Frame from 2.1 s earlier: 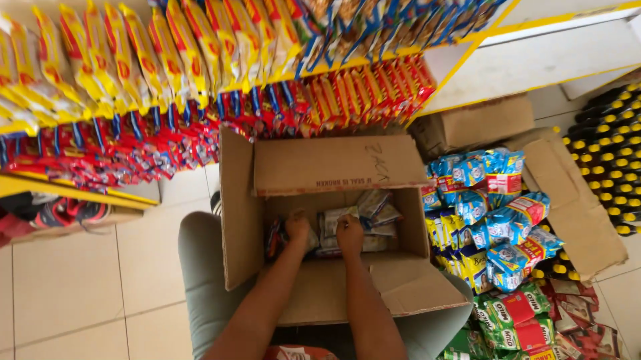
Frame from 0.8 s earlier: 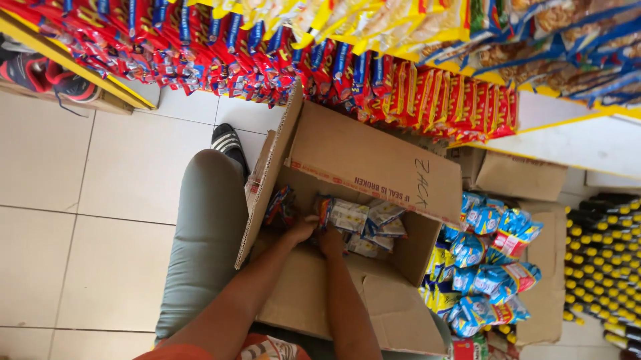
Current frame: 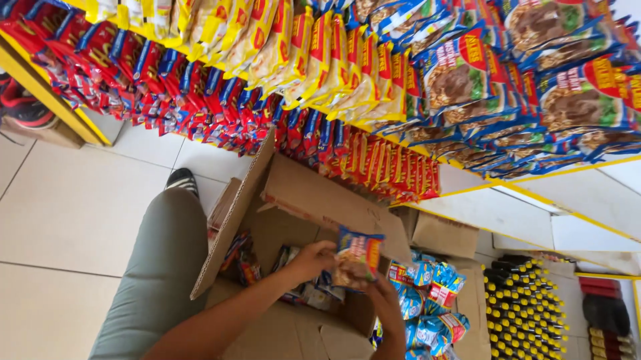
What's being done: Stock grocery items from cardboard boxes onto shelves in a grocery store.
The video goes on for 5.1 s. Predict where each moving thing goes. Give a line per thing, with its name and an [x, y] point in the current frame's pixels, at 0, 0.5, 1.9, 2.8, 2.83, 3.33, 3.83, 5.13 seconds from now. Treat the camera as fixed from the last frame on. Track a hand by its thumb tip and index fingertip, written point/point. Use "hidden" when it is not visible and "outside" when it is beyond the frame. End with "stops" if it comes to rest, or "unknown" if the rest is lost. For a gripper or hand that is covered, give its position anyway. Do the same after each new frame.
blue instant noodle packets: [358, 258] [587, 157] [591, 102] stops
blue instant noodle packets: hidden [292, 290] [292, 290] [289, 281] [289, 282] [289, 281] [290, 275] [300, 221]
left hand: [336, 259]/[334, 246] [538, 170]/[537, 155] [501, 215]/[510, 199] [273, 281]/[270, 267] [272, 281]/[270, 268] [272, 283]/[270, 264] [282, 262]/[273, 260] unknown
right hand: [363, 283]/[358, 271] [592, 189]/[602, 184] [519, 224]/[533, 219] [302, 294]/[306, 285] [300, 296]/[305, 286] [299, 294]/[302, 285] [307, 274]/[306, 277] [321, 241]/[322, 232]

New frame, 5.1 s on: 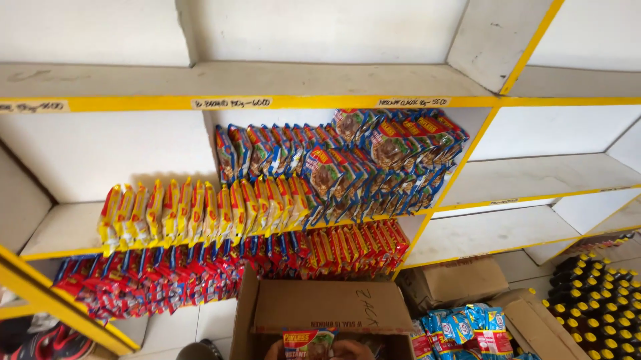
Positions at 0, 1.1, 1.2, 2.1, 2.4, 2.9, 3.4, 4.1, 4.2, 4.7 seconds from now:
blue instant noodle packets: [307, 346] [374, 125] [374, 126] [370, 134] stops
blue instant noodle packets: outside outside outside outside outside outside outside [291, 357] [289, 354] [298, 353]
right hand: [336, 354]/[335, 345] [356, 167]/[364, 147] [354, 168]/[363, 148] [377, 181]/[381, 169] [393, 270]/[397, 269] outside/[371, 354] outside outside/[301, 356] outside/[297, 350] outside/[294, 359]

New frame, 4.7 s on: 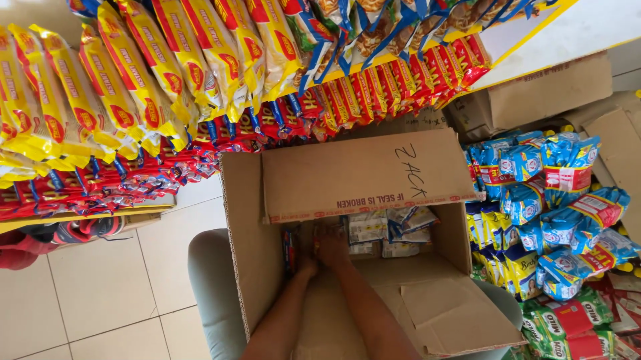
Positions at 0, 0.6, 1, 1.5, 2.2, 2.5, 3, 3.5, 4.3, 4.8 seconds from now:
blue instant noodle packets: [322, 236] [322, 248] [332, 241] [357, 219] outside outside outside outside hidden hidden
left hand: [304, 243]/[302, 230] [324, 265]/[327, 258] [334, 246]/[336, 237] [353, 234]/[341, 194] outside outside outside outside outside [334, 220]/[330, 210]
right hand: [315, 246]/[320, 222] [327, 251]/[333, 241] [337, 250]/[344, 241] [372, 247]/[385, 223] outside outside outside outside outside [352, 210]/[355, 209]

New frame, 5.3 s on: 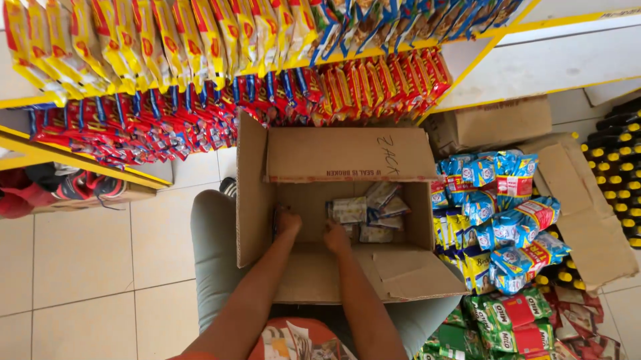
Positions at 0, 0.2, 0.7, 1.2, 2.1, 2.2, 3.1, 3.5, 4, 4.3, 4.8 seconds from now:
blue instant noodle packets: [279, 218] [283, 210] [287, 214] [311, 230] [327, 208] [327, 206] hidden hidden outside outside outside
left hand: [296, 216]/[287, 203] [294, 218]/[283, 204] [293, 219]/[282, 202] [303, 231]/[301, 213] [310, 219]/[307, 206] [307, 213]/[305, 201] unknown
right hand: [323, 228]/[325, 219] [326, 229]/[326, 219] [317, 236]/[314, 223] [322, 233]/[325, 212] [341, 215]/[341, 205] [338, 216]/[339, 209] unknown

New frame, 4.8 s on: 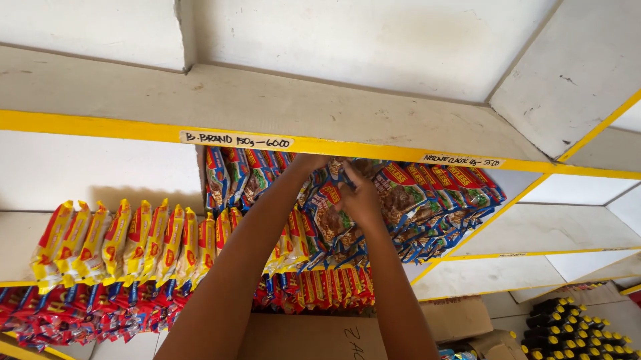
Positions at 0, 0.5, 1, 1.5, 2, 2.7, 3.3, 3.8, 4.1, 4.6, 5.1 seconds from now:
blue instant noodle packets: [339, 168] [346, 174] [366, 172] stops
blue instant noodle packets: outside outside outside outside outside outside outside [339, 346] [387, 219] [394, 166] [390, 169]
left hand: [341, 143]/[341, 129] [340, 151]/[335, 139] [343, 354]/[347, 353] outside outside outside outside outside/[325, 337] [375, 239]/[373, 202] [391, 185]/[383, 160] [372, 189]/[385, 166]
right hand: [339, 184]/[343, 162] [347, 191]/[349, 170] [379, 341]/[379, 332] outside outside outside outside outside/[377, 354] [408, 275]/[427, 274] [398, 228]/[408, 207] [397, 236]/[394, 215]

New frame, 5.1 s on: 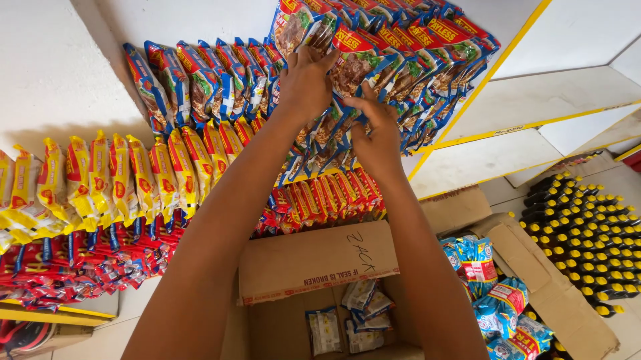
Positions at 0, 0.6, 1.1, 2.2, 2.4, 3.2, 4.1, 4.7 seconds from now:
blue instant noodle packets: [351, 62] [338, 76] stops
blue instant noodle packets: [324, 331] [324, 331] [320, 347] [318, 343] [322, 334] [317, 284] [261, 154] [259, 117]
left hand: [326, 81]/[335, 50] [356, 284]/[357, 281] [316, 355]/[311, 346] [311, 347]/[315, 345] [313, 336]/[314, 329] [298, 293]/[293, 286] [278, 178]/[260, 173] [274, 143]/[255, 110]
right hand: [359, 126]/[350, 101] [385, 289]/[383, 287] [340, 351]/[338, 347] outside/[320, 339] [321, 355]/[323, 345] [339, 302]/[338, 281] [282, 175]/[288, 131] [279, 129]/[278, 105]

